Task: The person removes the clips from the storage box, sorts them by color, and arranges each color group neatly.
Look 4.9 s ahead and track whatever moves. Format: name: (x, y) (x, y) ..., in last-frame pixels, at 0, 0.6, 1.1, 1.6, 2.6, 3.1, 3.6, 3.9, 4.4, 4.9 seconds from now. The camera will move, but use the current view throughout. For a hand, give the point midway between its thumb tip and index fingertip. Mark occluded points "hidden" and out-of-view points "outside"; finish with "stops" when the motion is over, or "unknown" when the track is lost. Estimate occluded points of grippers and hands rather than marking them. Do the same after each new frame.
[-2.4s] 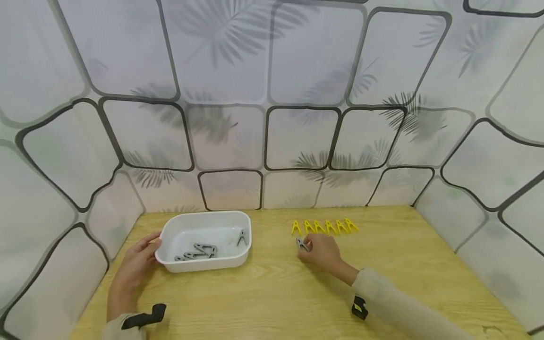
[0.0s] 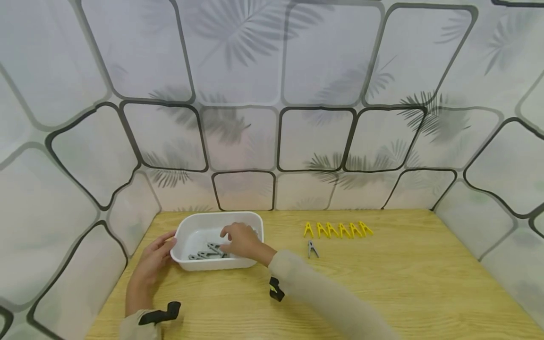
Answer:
grey clothespin: (214, 247) (214, 247) (215, 247) (215, 246) (218, 246) (217, 241) (220, 228) (240, 221) (291, 217) (320, 224)
right hand: (221, 243) (217, 246) (220, 248) (222, 247) (225, 247) (224, 240) (227, 229) (248, 223) (295, 221) (324, 229)

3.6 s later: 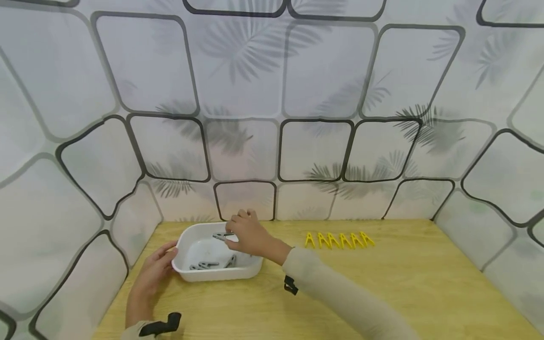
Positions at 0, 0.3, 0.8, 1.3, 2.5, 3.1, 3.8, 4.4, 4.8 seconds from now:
grey clothespin: (222, 236) (242, 229) (292, 225) (321, 233) (325, 254) stops
right hand: (229, 238) (249, 231) (296, 230) (325, 238) (330, 260) (328, 261) (311, 241) (259, 235) (240, 244)

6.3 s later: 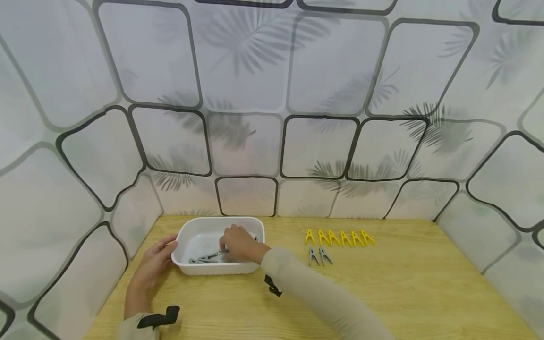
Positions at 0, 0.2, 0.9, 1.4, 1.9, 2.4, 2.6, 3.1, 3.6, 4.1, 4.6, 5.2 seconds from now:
grey clothespin: (224, 251) (225, 249) (231, 247) (240, 242) (263, 230) (299, 230) (307, 232) (329, 236) (339, 247) (340, 248) (338, 253) (338, 253)
right hand: (223, 256) (225, 253) (233, 250) (242, 245) (265, 233) (299, 232) (308, 234) (329, 238) (338, 248) (341, 253) (343, 260) (340, 263)

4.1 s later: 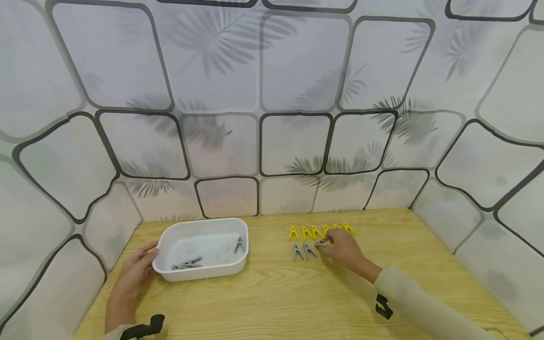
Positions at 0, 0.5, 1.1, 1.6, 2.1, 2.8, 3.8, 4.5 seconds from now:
right hand: (323, 246) (325, 253) (323, 256) (322, 257) (322, 257) (322, 258) (297, 230) (209, 234)

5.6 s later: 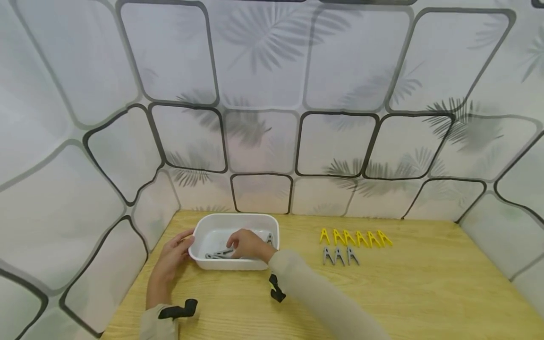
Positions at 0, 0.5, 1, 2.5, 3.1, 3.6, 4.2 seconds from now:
grey clothespin: (225, 252) (228, 250) (239, 247) (309, 239) (347, 234) (364, 241) (367, 248)
right hand: (230, 253) (236, 252) (246, 247) (315, 239) (353, 237) (368, 246) (370, 254)

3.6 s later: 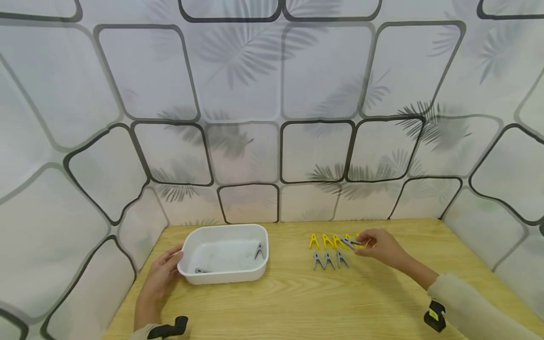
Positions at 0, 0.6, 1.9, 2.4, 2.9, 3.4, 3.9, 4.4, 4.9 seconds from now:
grey clothespin: (350, 243) (354, 250) (351, 257) stops
right hand: (354, 248) (358, 255) (354, 263) (354, 264) (353, 265) (352, 266) (353, 265) (340, 245) (299, 225)

